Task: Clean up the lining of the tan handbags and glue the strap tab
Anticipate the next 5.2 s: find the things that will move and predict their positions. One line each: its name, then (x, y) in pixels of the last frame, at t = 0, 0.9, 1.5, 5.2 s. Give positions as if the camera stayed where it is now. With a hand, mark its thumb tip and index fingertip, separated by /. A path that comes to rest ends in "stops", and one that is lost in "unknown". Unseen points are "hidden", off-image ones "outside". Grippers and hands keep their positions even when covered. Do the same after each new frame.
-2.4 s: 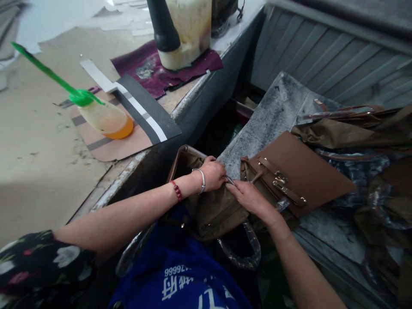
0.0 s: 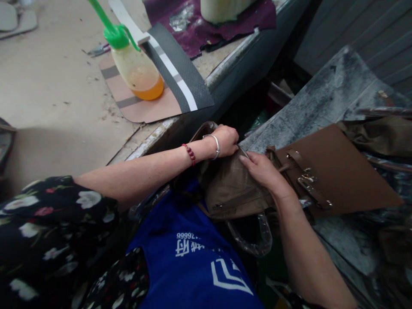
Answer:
left hand: (236, 147)/(232, 147) (235, 146)/(228, 145) (224, 145)/(219, 144) unknown
right hand: (241, 158)/(243, 165) (238, 156)/(238, 161) (235, 151)/(238, 158) unknown

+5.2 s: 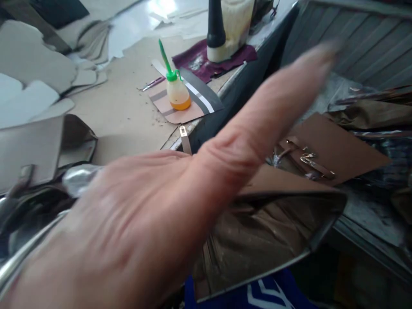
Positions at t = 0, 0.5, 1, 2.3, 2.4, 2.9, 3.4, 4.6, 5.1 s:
tan handbag with olive lining and plastic-wrapped handles: hidden (231, 184) (228, 166) (234, 165) stops

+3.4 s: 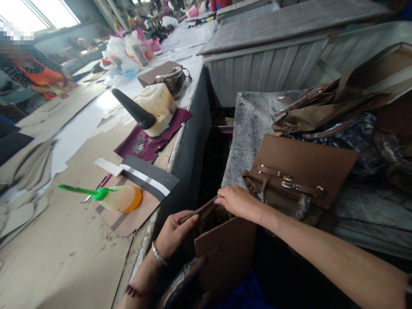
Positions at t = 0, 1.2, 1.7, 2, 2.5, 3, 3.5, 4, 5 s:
tan handbag with olive lining and plastic-wrapped handles: (221, 249) (223, 252) (224, 251) (227, 250) (229, 251) (230, 251) (228, 247) (230, 246) (236, 257)
left hand: (200, 218)/(201, 222) (200, 216)/(202, 222) (207, 214)/(204, 221) (209, 211)/(203, 220) (206, 209)/(203, 219) (208, 208)/(202, 219) (209, 206)/(204, 216) (218, 204)/(215, 212) (225, 213)/(225, 218)
right hand: (216, 201)/(222, 204) (217, 203)/(218, 203) (219, 202)/(219, 202) (222, 203)/(222, 202) (225, 205)/(224, 195) (226, 204)/(223, 196) (226, 202)/(224, 203) (228, 201)/(227, 203) (242, 214)/(239, 202)

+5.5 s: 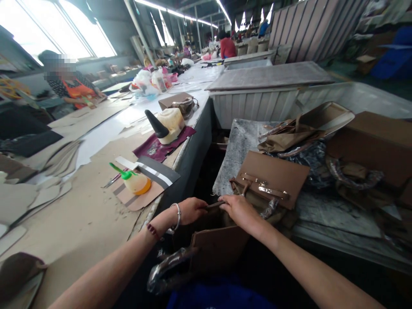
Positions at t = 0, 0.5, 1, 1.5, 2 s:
tan handbag with olive lining and plastic-wrapped handles: (214, 245) (212, 249) (210, 256) (209, 247) (213, 255)
left hand: (206, 213)/(208, 218) (203, 219)/(206, 223) (211, 224)/(212, 227) (203, 206)/(212, 206) (199, 216)/(208, 218)
right hand: (221, 206)/(217, 203) (219, 209)/(217, 210) (217, 216)/(215, 217) (241, 220)/(234, 206) (243, 213)/(233, 213)

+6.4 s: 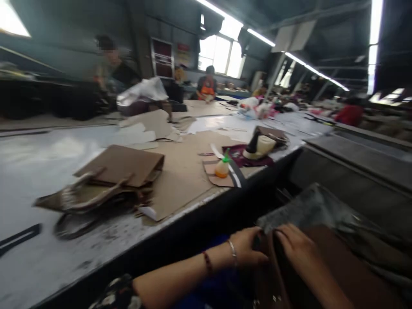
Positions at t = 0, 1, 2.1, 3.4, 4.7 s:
tan handbag with olive lining and plastic-wrapped handles: (296, 275) (283, 275) (256, 265) (271, 268) (260, 245)
left hand: (271, 261)/(268, 237) (282, 224)/(284, 228) (249, 219)/(252, 223) (262, 225)/(264, 232) (260, 231)/(266, 237)

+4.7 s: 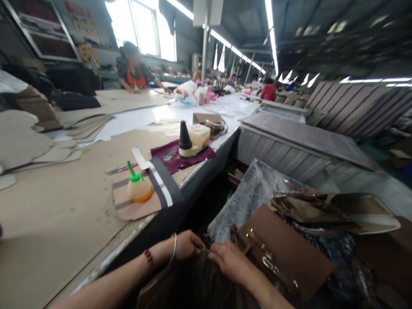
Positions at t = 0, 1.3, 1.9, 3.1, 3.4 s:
tan handbag with olive lining and plastic-wrapped handles: (196, 285) hidden outside hidden hidden
left hand: (199, 257)/(207, 260) (170, 270)/(182, 274) outside unknown

